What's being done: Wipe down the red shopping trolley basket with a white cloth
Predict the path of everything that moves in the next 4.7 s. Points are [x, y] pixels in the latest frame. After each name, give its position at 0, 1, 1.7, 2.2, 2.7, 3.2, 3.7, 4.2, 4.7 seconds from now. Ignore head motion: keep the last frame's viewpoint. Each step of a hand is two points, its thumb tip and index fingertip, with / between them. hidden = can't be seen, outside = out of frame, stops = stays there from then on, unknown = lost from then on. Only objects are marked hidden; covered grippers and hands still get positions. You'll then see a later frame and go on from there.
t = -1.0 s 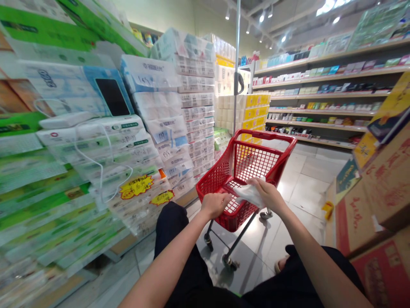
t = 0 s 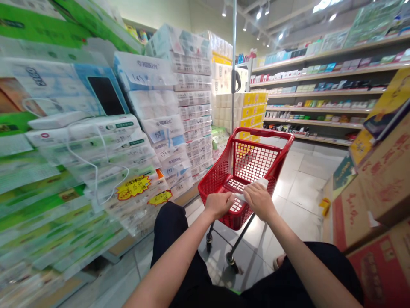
red shopping trolley: [243, 178] [247, 177] [253, 179] [252, 180] [253, 179] [253, 177] [251, 176] [249, 175] [246, 179]
white cloth: [252, 190] [248, 184] [279, 175] [242, 189] [272, 177] [246, 190] [249, 189] [245, 198] [265, 204]
left hand: [235, 196]/[230, 202] [241, 203]/[232, 200] [230, 198]/[226, 196] [228, 198]/[225, 196] [232, 198]/[228, 195] [229, 197]/[233, 180] [227, 215]/[228, 196] [236, 209]/[234, 195] [229, 212]/[227, 203]
right hand: [244, 193]/[244, 196] [242, 183]/[243, 188] [272, 177]/[272, 178] [233, 193]/[233, 193] [269, 181]/[268, 174] [234, 197]/[232, 193] [245, 191]/[244, 192] [234, 208]/[233, 201] [258, 215]/[259, 208]

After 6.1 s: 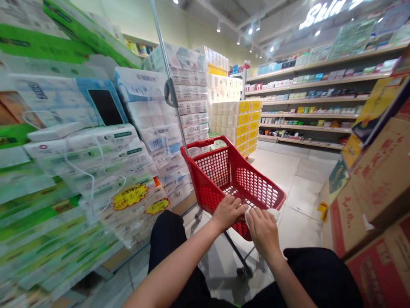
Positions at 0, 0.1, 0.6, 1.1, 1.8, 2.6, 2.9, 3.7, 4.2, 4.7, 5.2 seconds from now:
red shopping trolley: [229, 186] [228, 185] [227, 187] [220, 190] [223, 189] [224, 190] [226, 188] [225, 187] [226, 188] [229, 187] [223, 186]
white cloth: [259, 216] [262, 215] [277, 200] [254, 198] [268, 200] [272, 202] [254, 195] [263, 196] [238, 199] [247, 196] [225, 188]
left hand: [248, 219]/[247, 207] [252, 221]/[251, 207] [229, 193]/[225, 191] [233, 198]/[227, 197] [237, 199]/[231, 198] [238, 199]/[233, 198] [237, 194]/[236, 192] [237, 194]/[232, 192] [233, 194]/[236, 183] [234, 193]/[241, 184] [247, 199]/[248, 194]
right hand: [250, 215]/[249, 219] [252, 216]/[252, 221] [278, 205]/[274, 203] [242, 202]/[242, 195] [264, 203]/[264, 199] [271, 207]/[270, 198] [240, 199]/[243, 187] [246, 203]/[254, 187] [243, 198]/[241, 184] [258, 201]/[264, 196] [253, 203]/[257, 194]

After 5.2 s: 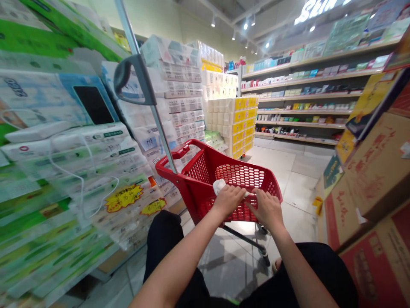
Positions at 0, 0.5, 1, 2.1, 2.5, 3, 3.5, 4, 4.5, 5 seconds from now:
white cloth: [221, 187] [189, 173] [231, 188] [218, 184] [218, 184] [239, 192] [197, 174] [230, 188] [203, 177] [229, 189]
left hand: [243, 197]/[245, 192] [207, 186]/[207, 181] [247, 206]/[253, 195] [235, 196]/[237, 191] [236, 196]/[237, 192] [262, 207]/[261, 198] [208, 186]/[213, 179] [250, 203]/[250, 194] [213, 190]/[219, 181] [249, 203]/[250, 195]
right hand: [249, 202]/[254, 192] [250, 203]/[254, 198] [253, 203]/[255, 199] [249, 202]/[251, 195] [263, 208]/[267, 205] [262, 206]/[260, 201] [256, 205]/[262, 206] [259, 205]/[261, 204] [254, 205]/[259, 204] [254, 205]/[255, 203]

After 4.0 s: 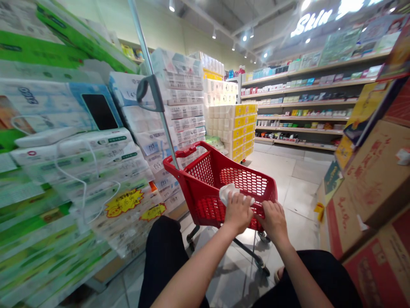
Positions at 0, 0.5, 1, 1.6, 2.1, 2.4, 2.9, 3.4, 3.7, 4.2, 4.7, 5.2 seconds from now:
red shopping trolley: [222, 188] [221, 188] [218, 187] [215, 187] [213, 190] [215, 190] [218, 190] [222, 191] [222, 191] [224, 192] [225, 189] [227, 189]
white cloth: [231, 193] [204, 181] [230, 194] [202, 183] [226, 197] [222, 196] [228, 194] [241, 204] [260, 209] [239, 204] [262, 211] [248, 223]
left hand: [251, 208]/[251, 199] [214, 195]/[220, 186] [250, 208]/[250, 201] [215, 195]/[218, 188] [246, 212]/[247, 202] [233, 207]/[241, 199] [238, 205]/[240, 187] [230, 200]/[224, 193] [233, 202]/[224, 196] [233, 203]/[228, 199] [225, 191]/[220, 190] [239, 210]/[239, 209]
right hand: [259, 211]/[261, 209] [254, 210]/[259, 209] [255, 211]/[255, 208] [248, 210]/[251, 210] [250, 214]/[252, 210] [255, 213]/[258, 212] [239, 207]/[240, 189] [252, 208]/[250, 203] [269, 213]/[269, 208] [239, 206]/[238, 200] [263, 213]/[263, 208] [253, 220]/[248, 218]

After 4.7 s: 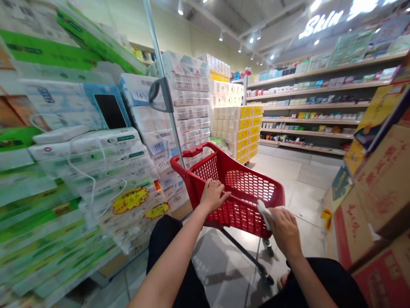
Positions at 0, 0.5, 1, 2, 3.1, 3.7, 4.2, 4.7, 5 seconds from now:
red shopping trolley: [229, 191] [232, 191] [234, 185] [235, 183] [231, 182] [226, 181] [222, 184] stops
white cloth: [268, 215] [253, 226] [246, 218] [242, 211] [230, 212] [242, 209] [237, 209] [230, 214] [239, 203]
left hand: [230, 192]/[224, 192] [244, 212]/[244, 212] [235, 205]/[238, 206] [236, 216]/[238, 209] [228, 217]/[225, 212] [222, 215]/[218, 207] [223, 219]/[216, 215] [223, 218]/[216, 217] [227, 219]/[220, 216]
right hand: [269, 216]/[269, 212] [258, 223]/[253, 221] [240, 219]/[239, 219] [237, 212]/[237, 214] [227, 211]/[229, 214] [241, 209]/[243, 210] [238, 217]/[235, 211] [229, 217]/[228, 214] [240, 199]/[237, 198]

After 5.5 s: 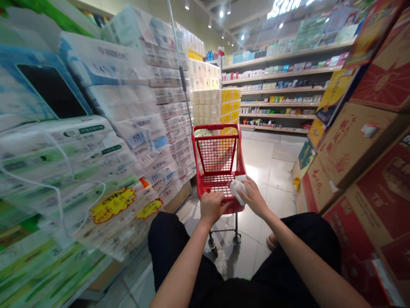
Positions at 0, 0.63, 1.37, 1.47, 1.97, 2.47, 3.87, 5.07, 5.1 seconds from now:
red shopping trolley: [219, 169] [217, 170] [219, 171] [220, 171] [220, 170] [220, 170] [230, 171] stops
white cloth: [238, 189] [240, 186] [238, 174] [241, 178] [236, 198] [240, 195] [227, 188] [250, 167] [250, 167]
left hand: [231, 202]/[223, 201] [231, 202]/[224, 201] [232, 204]/[226, 202] [233, 204]/[227, 202] [233, 202]/[231, 201] [235, 204]/[227, 203] [226, 204]/[219, 200] [221, 202]/[214, 204] [221, 201]/[214, 204]
right hand: [240, 190]/[238, 186] [243, 190]/[243, 179] [241, 173]/[237, 169] [244, 180]/[241, 171] [237, 203]/[232, 195] [243, 198]/[240, 195] [232, 189]/[230, 185] [252, 173]/[250, 166] [251, 173]/[250, 167]

